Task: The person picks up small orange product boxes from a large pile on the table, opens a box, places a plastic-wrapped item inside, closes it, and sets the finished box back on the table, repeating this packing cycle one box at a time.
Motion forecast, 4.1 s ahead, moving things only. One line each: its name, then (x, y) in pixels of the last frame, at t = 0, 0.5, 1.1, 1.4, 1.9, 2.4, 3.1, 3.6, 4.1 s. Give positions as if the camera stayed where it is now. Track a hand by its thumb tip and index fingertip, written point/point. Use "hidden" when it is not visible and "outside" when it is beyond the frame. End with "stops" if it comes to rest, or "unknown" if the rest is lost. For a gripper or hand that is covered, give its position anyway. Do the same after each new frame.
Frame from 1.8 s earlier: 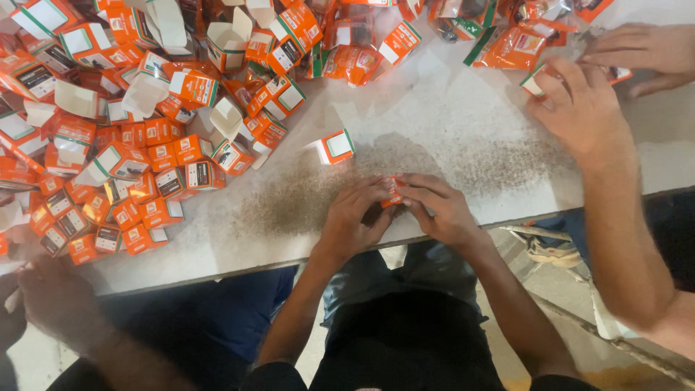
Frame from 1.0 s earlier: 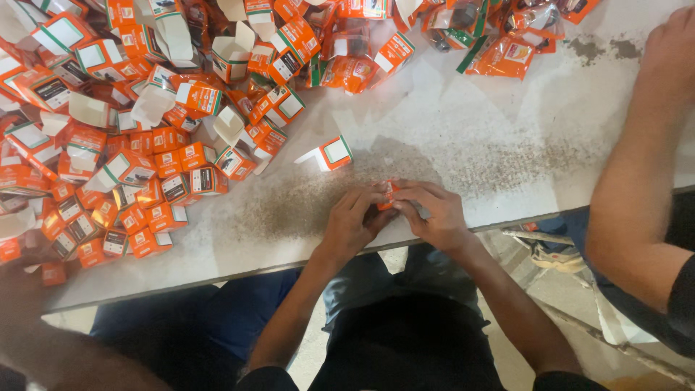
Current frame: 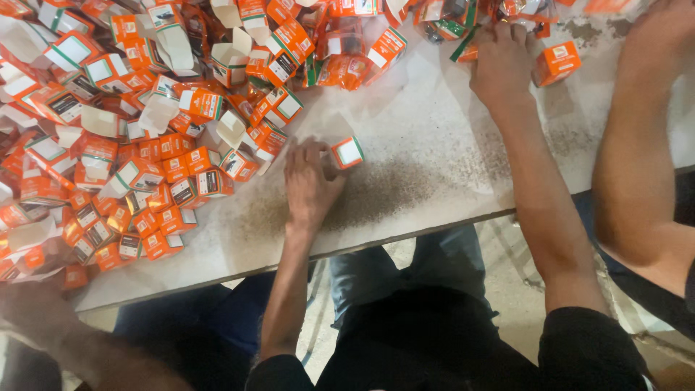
small orange product box: (345, 153) (382, 171) (381, 185) (385, 190) (383, 191) (394, 189) (383, 190) stops
orange and green plastic-wrapped item: (478, 46) (417, 177) (438, 182) (426, 225) (411, 192) (399, 187) hidden hidden hidden
left hand: (343, 167)/(324, 141) (382, 190)/(374, 157) (393, 202)/(375, 169) (388, 209)/(379, 176) (390, 210)/(379, 175) (395, 213)/(384, 178) (387, 216)/(374, 185) (385, 214)/(370, 183) (383, 208)/(376, 184)
right hand: (469, 64)/(477, 28) (423, 172)/(420, 160) (446, 184)/(440, 174) (421, 213)/(403, 182) (431, 191)/(432, 174) (412, 211)/(398, 185) (396, 202)/(392, 200) (383, 221)/(381, 184) (391, 205)/(398, 170)

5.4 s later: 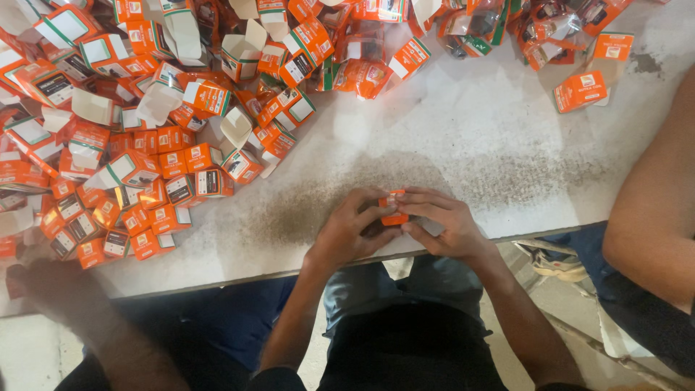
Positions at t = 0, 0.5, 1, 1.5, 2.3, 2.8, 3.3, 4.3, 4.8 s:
small orange product box: (394, 207) (395, 207) (541, 142) (481, 170) stops
small orange product box: hidden hidden hidden hidden (311, 157) (311, 157) (311, 157) (385, 206) (374, 207)
orange and green plastic-wrapped item: hidden hidden hidden hidden hidden hidden hidden (453, 142) (415, 68)
bunch of orange plastic packets: hidden hidden (565, 1) outside (425, 90) (431, 65) (437, 78) (421, 96) (421, 96)
left hand: (394, 234)/(391, 212) (399, 245)/(385, 228) (394, 217)/(385, 186) (397, 214)/(382, 177) (406, 206)/(358, 146) (402, 212)/(352, 155) (370, 187)/(316, 144) (409, 233)/(394, 224) (390, 223)/(374, 194)
right hand: (406, 227)/(402, 212) (407, 226)/(401, 214) (514, 160)/(529, 135) outside outside outside (470, 25)/outside (460, 147)/(465, 142) (416, 78)/(435, 64)

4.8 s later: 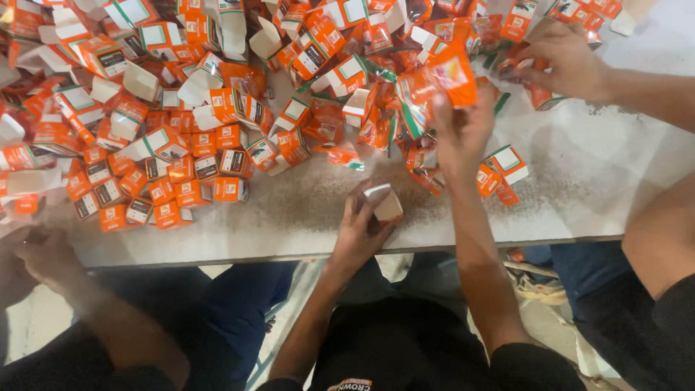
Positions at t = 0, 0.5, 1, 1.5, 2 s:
small orange product box: (384, 204) (396, 215) (411, 211) (412, 210) (406, 213)
orange and green plastic-wrapped item: (437, 85) (410, 208) (412, 218) (416, 213) hidden
left hand: (395, 223)/(385, 193) (410, 238)/(404, 180) (416, 238)/(415, 190) (411, 235)/(404, 190) (401, 233)/(399, 211)
right hand: (437, 93)/(453, 83) (419, 219)/(412, 197) (410, 221)/(414, 210) (395, 249)/(411, 207) (406, 238)/(407, 209)

